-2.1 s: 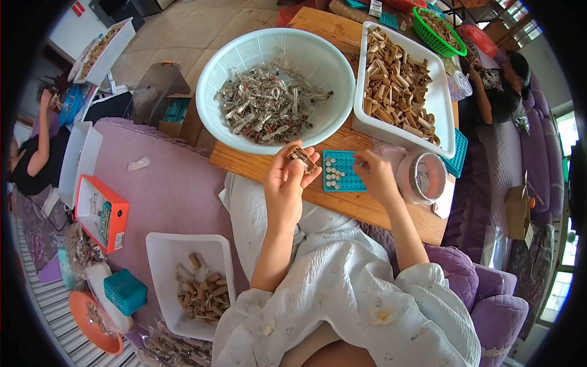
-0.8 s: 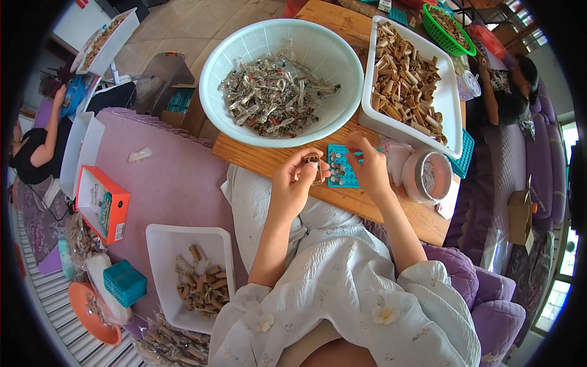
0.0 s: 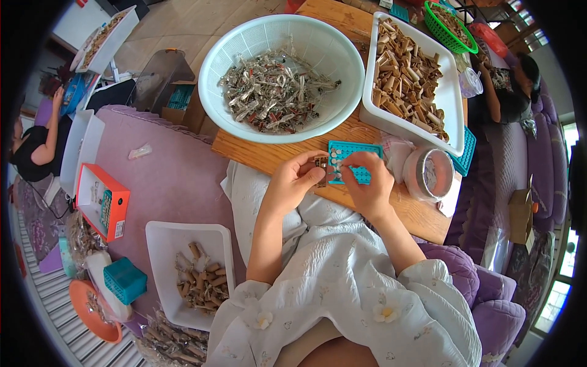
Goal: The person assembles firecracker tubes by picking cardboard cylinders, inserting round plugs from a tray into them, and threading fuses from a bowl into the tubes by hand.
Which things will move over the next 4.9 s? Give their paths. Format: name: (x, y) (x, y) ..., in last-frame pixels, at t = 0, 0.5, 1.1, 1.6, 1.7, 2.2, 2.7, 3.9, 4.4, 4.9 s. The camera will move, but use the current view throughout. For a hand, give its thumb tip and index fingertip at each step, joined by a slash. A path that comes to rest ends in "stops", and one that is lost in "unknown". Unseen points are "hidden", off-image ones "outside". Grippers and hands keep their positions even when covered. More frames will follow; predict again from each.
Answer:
brown tube half shell: (321, 171) (309, 165) (317, 168) (322, 175) (323, 176) (340, 175) (314, 162) (311, 156) (310, 155) (324, 154)
brown tube cover half: hidden hidden hidden hidden hidden hidden hidden (333, 148) (321, 156) (331, 155)
small silver disc: (320, 161) (307, 156) (314, 159) hidden hidden hidden hidden hidden hidden hidden
small silver disc: (338, 166) (311, 156) (318, 158) hidden hidden hidden hidden hidden hidden hidden
left hand: (323, 168)/(327, 157) (310, 158)/(317, 153) (317, 163)/(322, 155) (326, 175)/(332, 165) (327, 176)/(331, 168) (337, 182)/(341, 176) (316, 158)/(319, 146) (310, 160)/(307, 139) (320, 167)/(310, 140) (332, 163)/(322, 139)
right hand: (346, 165)/(355, 153) (352, 150)/(354, 141) (342, 153)/(348, 141) (335, 171)/(338, 164) (336, 174)/(338, 167) (347, 179)/(347, 166) (409, 104)/(411, 101) (337, 160)/(339, 139) (327, 168)/(328, 148) (337, 165)/(339, 147)

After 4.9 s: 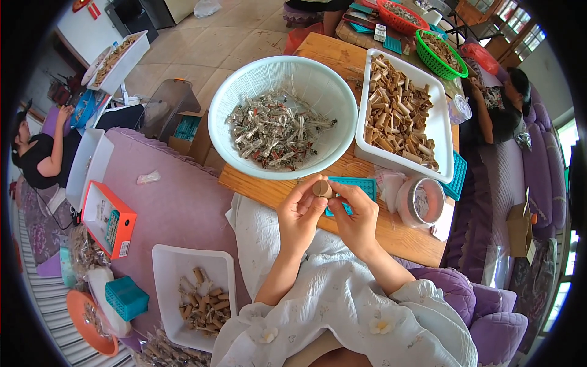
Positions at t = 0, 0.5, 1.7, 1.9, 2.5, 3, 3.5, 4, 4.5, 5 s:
brown tube half shell: (319, 189) (330, 196) (315, 202) (312, 202) (305, 199) (318, 200) (333, 200) (332, 203) (329, 202) (327, 200)
brown tube cover half: (326, 190) (335, 197) (317, 204) (314, 203) (307, 200) (320, 200) (334, 200) (333, 203) (331, 202) (329, 200)
left hand: (326, 197)/(317, 176) (341, 204)/(334, 183) (299, 180)/(317, 209) (296, 177)/(314, 208) (292, 175)/(308, 206) (306, 182)/(334, 190) (329, 199)/(339, 183) (322, 192)/(337, 184) stops
right hand: (330, 199)/(332, 183) (336, 206)/(343, 195) (427, 191)/(422, 185) (423, 193)/(420, 190) (430, 196)/(431, 187) (434, 194)/(433, 194) (410, 191)/(410, 186) (354, 199)/(355, 193) (345, 195)/(347, 191) (341, 194)/(343, 188)

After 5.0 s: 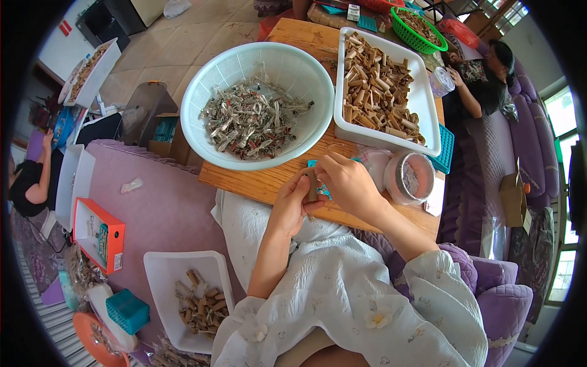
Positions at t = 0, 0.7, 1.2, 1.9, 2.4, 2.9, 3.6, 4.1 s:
brown tube half shell: (311, 185) (318, 189) (325, 197) hidden hidden hidden hidden hidden
brown tube cover half: (313, 185) (320, 189) (326, 197) hidden hidden hidden hidden hidden
left hand: (302, 174)/(317, 171) (307, 178)/(324, 174) (323, 187)/(333, 182) (223, 279)/(214, 268) unknown
right hand: (325, 178)/(326, 171) (334, 180)/(332, 173) (339, 194)/(337, 187) (387, 233)/(386, 220) (366, 273)/(364, 271) (345, 266)/(343, 264) (353, 260)/(352, 259) (353, 263)/(353, 262)

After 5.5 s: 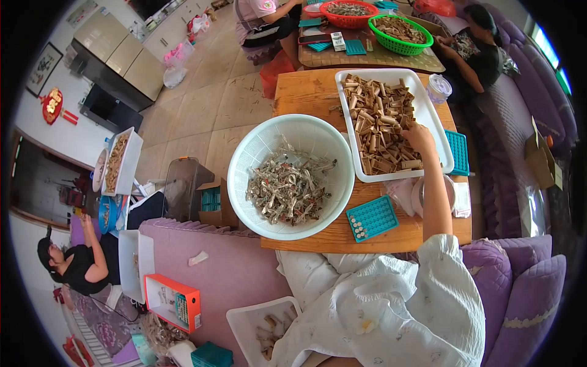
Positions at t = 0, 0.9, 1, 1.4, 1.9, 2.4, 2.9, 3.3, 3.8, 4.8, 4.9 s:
brown tube half shell: hidden (432, 170) (435, 175) (438, 177) (417, 185) (362, 187) (321, 205) (322, 205) (321, 196) (374, 177) (382, 178)
clear wired insert: hidden hidden hidden hidden (305, 157) (300, 204) (314, 210) (314, 206) (311, 196) (270, 167) (259, 163)
right hand: (404, 130)/(410, 130) (432, 172)/(432, 161) (438, 178)/(437, 168) (439, 176)/(436, 170) (419, 183)/(415, 177) (361, 190)/(360, 181) (320, 208)/(317, 201) (321, 208)/(319, 200) (321, 200)/(318, 191) (378, 168)/(376, 170) (384, 170)/(383, 171)

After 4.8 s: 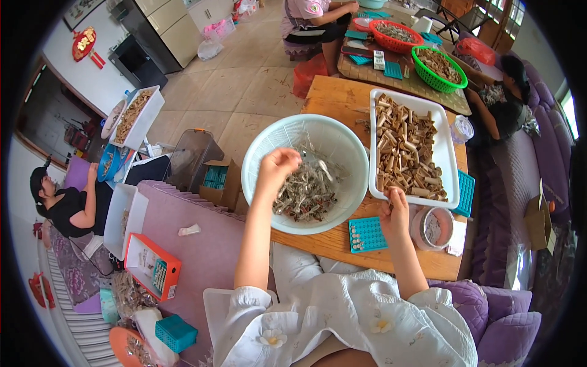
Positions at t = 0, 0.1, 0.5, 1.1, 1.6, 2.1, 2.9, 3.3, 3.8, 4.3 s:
brown tube half shell: (389, 195) (396, 199) (388, 201) (386, 208) (384, 212) (382, 187) (331, 192) (319, 195) (310, 202) (310, 212)
clear wired insert: (297, 158) (289, 150) (283, 166) (284, 165) (292, 162) (308, 173) (325, 194) (319, 197) (312, 204) (313, 214)
left hand: (298, 161)/(299, 157) (294, 158)/(294, 154) (280, 168)/(278, 165) (294, 167)/(292, 164) (292, 161)/(290, 159) (306, 172)/(307, 164) (323, 198)/(320, 191) (319, 197)/(318, 182) (311, 205)/(308, 189) (304, 214)/(303, 198)
right hand: (395, 189)/(393, 190) (400, 192)/(398, 193) (394, 192)/(393, 194) (390, 196)/(388, 197) (389, 202)/(387, 204) (384, 187)/(378, 176) (333, 198)/(331, 181) (327, 205)/(325, 190) (329, 210)/(332, 196) (326, 219)/(326, 207)

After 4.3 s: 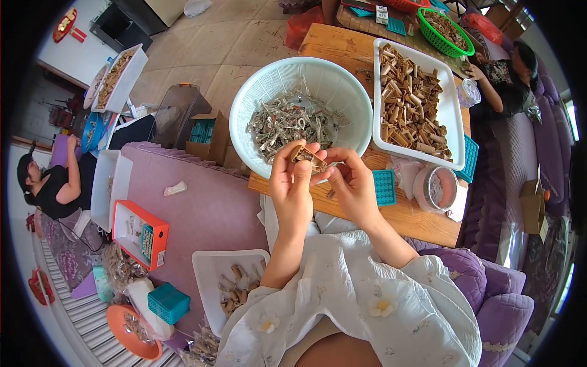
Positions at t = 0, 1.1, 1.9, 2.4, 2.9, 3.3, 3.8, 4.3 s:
brown tube half shell: (309, 159) (341, 181) (359, 224) (340, 215) (326, 217) (324, 216) (336, 218) (337, 218)
clear wired insert: (312, 161) (340, 182) (358, 224) (340, 215) (326, 218) (324, 216) (337, 219) (337, 218)
small silver disc: hidden hidden hidden hidden hidden (350, 183) (343, 207) (335, 211)
left hand: (303, 160)/(301, 141) (347, 187)/(345, 171) (363, 227)/(362, 214) (340, 217)/(338, 204) (321, 214)/(320, 203) (319, 215)/(316, 201) (334, 216)/(335, 205) (335, 216)/(335, 204)
right hand: (327, 168)/(327, 154) (346, 186)/(345, 177) (359, 222)/(362, 214) (354, 224)/(353, 209) (355, 177)/(355, 169) (352, 184)/(353, 175) (352, 207)/(351, 202) (354, 181)/(352, 173)

